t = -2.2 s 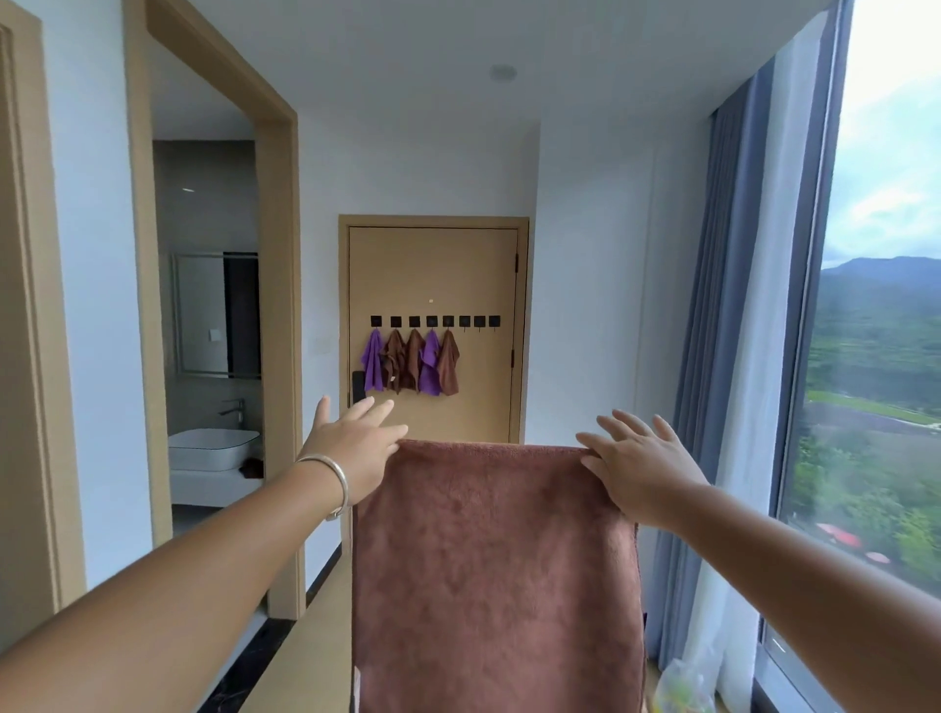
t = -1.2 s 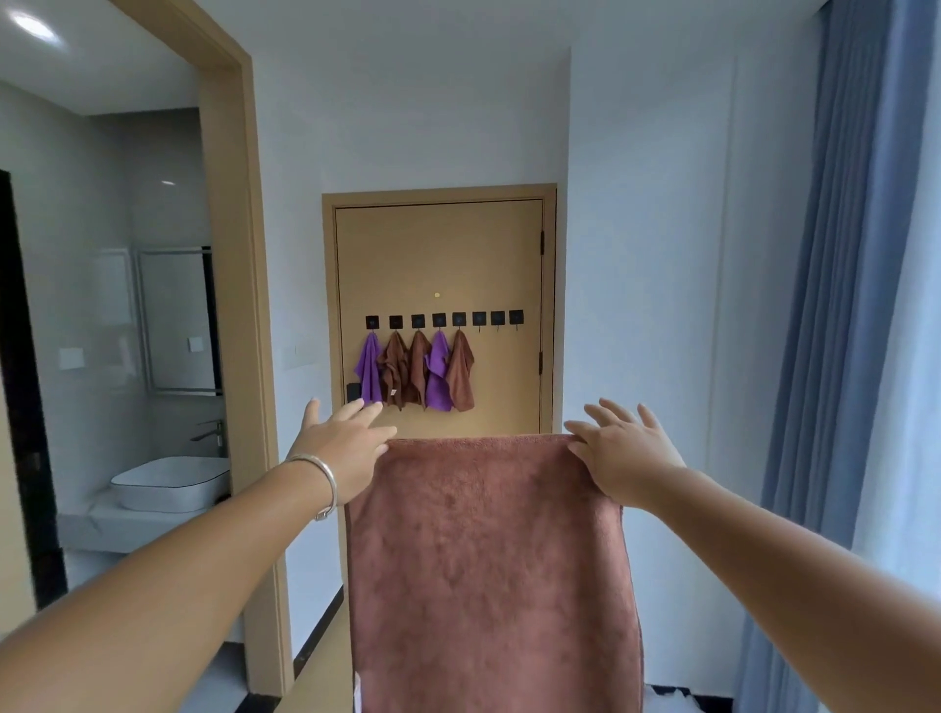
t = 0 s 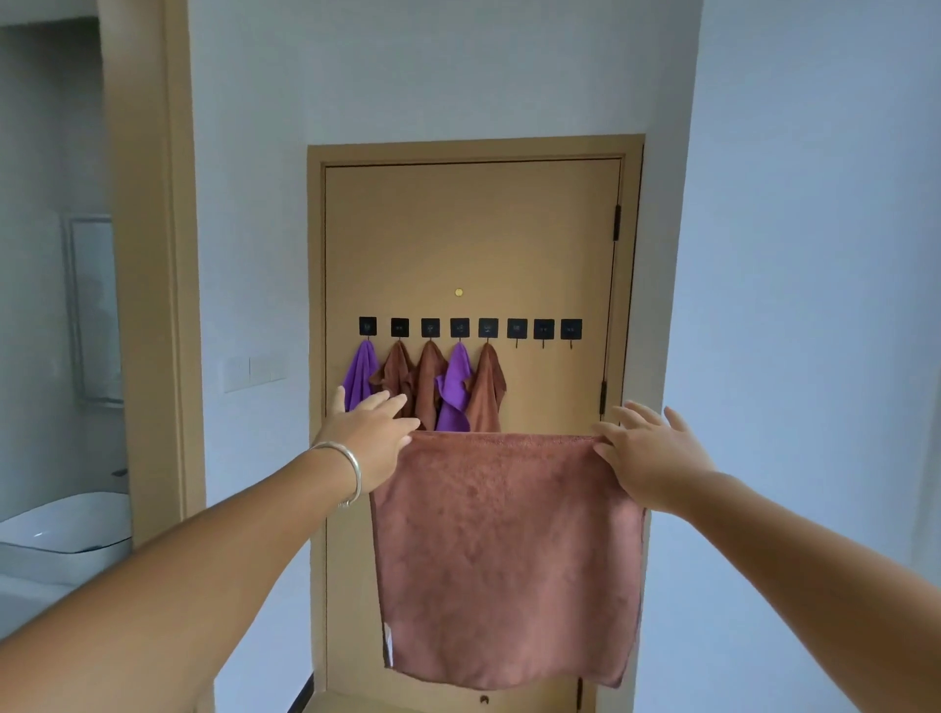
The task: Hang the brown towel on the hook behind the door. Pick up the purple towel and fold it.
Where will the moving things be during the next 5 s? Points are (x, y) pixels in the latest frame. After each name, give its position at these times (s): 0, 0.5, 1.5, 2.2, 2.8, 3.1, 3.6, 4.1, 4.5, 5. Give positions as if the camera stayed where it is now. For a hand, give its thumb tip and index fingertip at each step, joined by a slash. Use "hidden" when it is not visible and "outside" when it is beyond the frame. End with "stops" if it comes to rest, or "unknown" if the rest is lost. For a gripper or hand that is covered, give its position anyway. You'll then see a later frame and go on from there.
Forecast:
brown towel: (509, 559) (488, 490) (503, 393) (506, 377) (510, 391) (515, 393) (510, 389) (510, 389) (510, 389) hidden
left hand: (398, 429)/(419, 413) (411, 401)/(426, 387) (462, 341)/(468, 342) (484, 335)/(501, 331) (505, 367)/(505, 369) (505, 389)/(504, 382) (531, 346)/(534, 331) (562, 355)/(566, 330) (577, 366)/(585, 339) (607, 395)/(626, 356)
right hand: (600, 439)/(589, 420) (553, 406)/(548, 395) (551, 345)/(551, 351) (542, 339)/(528, 332) (525, 369)/(520, 358) (527, 378)/(522, 371) (551, 355)/(554, 349) (582, 358)/(590, 336) (587, 366)/(600, 342) (604, 396)/(627, 363)

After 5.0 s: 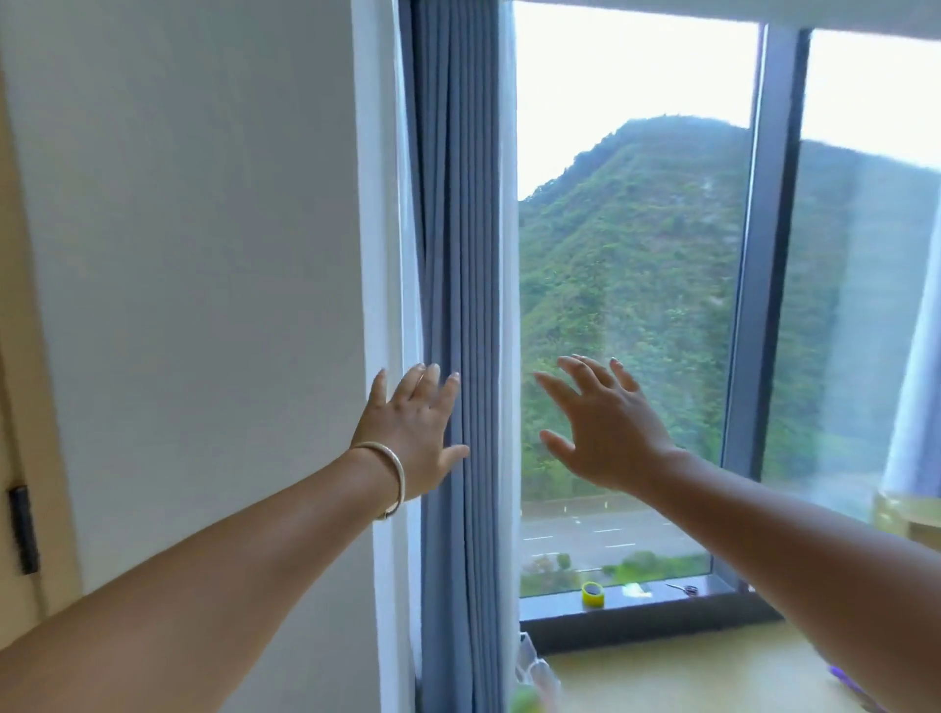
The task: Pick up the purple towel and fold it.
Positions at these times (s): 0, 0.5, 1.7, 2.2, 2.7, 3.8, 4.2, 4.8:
left hand: (469, 436)/(455, 363) (876, 484)/(855, 398) outside outside outside outside outside outside
right hand: (539, 429)/(538, 366) outside outside outside outside outside outside outside

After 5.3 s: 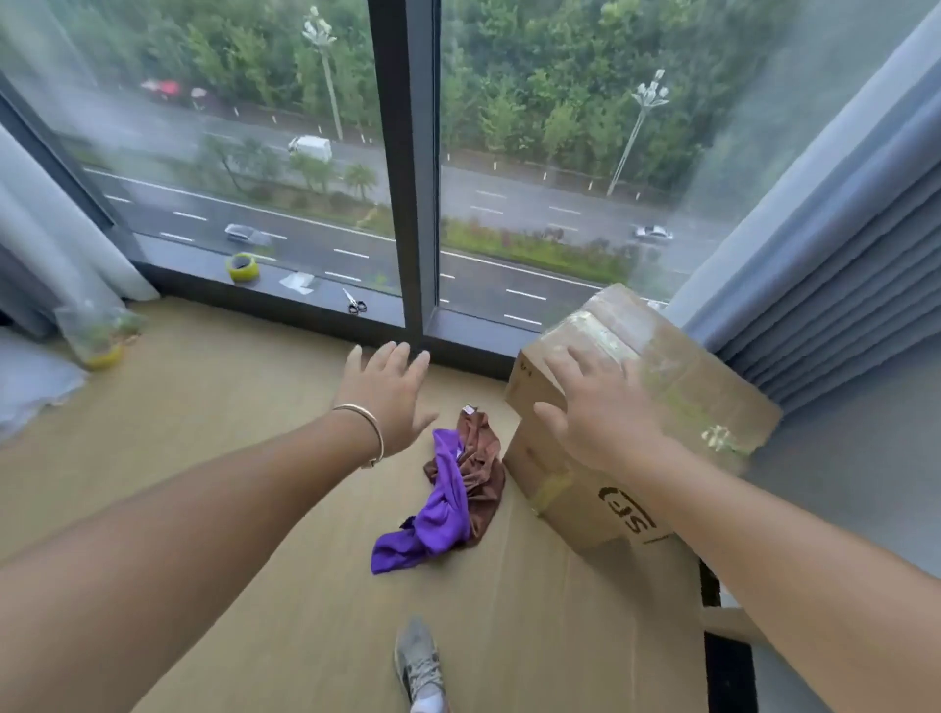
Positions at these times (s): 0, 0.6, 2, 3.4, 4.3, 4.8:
purple towel: (434, 515) (434, 515) (320, 503) (303, 651) (330, 633) (335, 631)
left hand: (438, 404)/(425, 343) (385, 524)/(370, 502) (238, 559)/(245, 558) outside (225, 686)/(222, 678) (334, 671)/(310, 658)
right hand: (537, 398)/(547, 350) (432, 494)/(431, 471) (342, 447)/(335, 454) (399, 607)/(404, 606) (304, 541)/(315, 539) (346, 610)/(328, 598)

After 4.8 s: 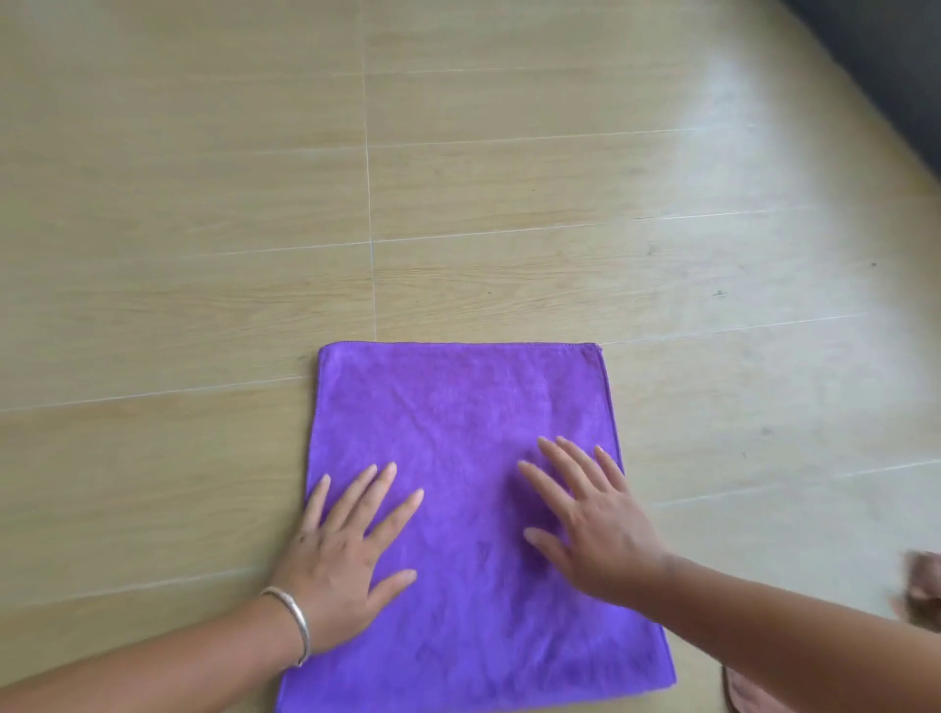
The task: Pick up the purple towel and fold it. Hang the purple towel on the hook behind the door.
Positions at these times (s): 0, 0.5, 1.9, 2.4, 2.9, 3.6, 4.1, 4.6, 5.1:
purple towel: (470, 522) (458, 417) hidden hidden hidden hidden hidden hidden hidden
left hand: (406, 577)/(410, 499) (404, 479)/(408, 418) unknown
right hand: (531, 532)/(529, 472) (511, 481)/(505, 426) unknown

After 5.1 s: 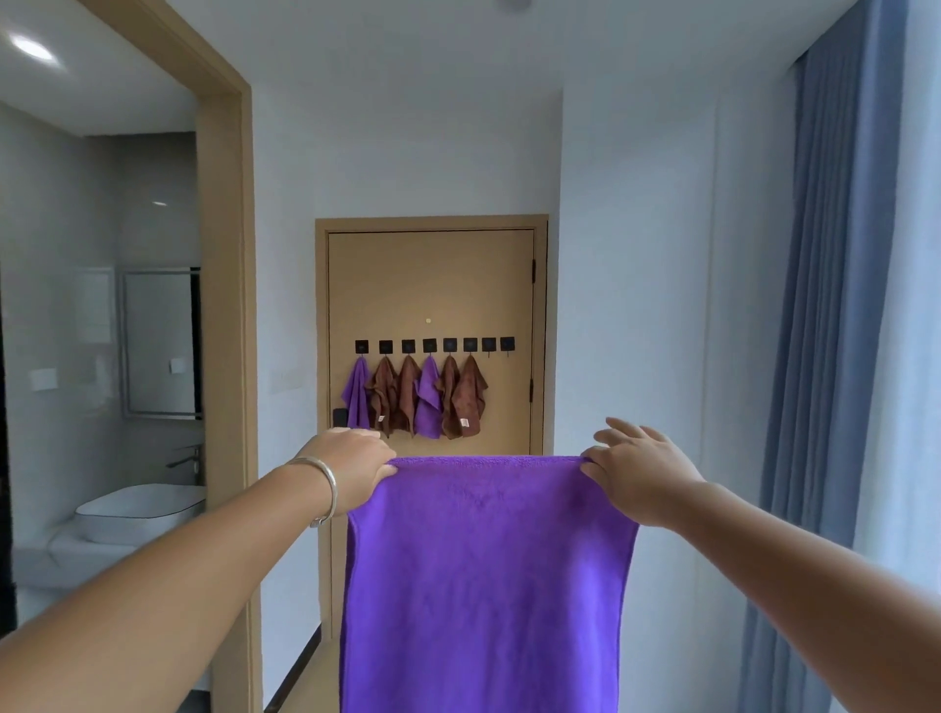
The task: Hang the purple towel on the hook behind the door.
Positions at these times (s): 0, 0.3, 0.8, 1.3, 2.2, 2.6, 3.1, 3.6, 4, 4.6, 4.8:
purple towel: (484, 591) (457, 511) (458, 476) (474, 437) (465, 410) (475, 398) (492, 383) stops
left hand: (395, 456)/(380, 474) (398, 416)/(389, 427) (410, 408)/(405, 416) (434, 385)/(426, 393) (441, 373)/(439, 378) (452, 362)/(449, 368) (466, 355)/(475, 355) (473, 353)/(482, 351) (484, 376)/(483, 373) (494, 362)/(483, 361) (495, 375)/(485, 375)
right hand: (590, 465)/(575, 451) (544, 429)/(535, 421) (517, 408)/(516, 407) (519, 387)/(517, 387) (500, 374)/(503, 376) (508, 360)/(512, 364) (516, 351)/(509, 346) (505, 355)/(501, 353) (499, 371)/(497, 369) (500, 364)/(499, 365) (495, 376)/(499, 375)

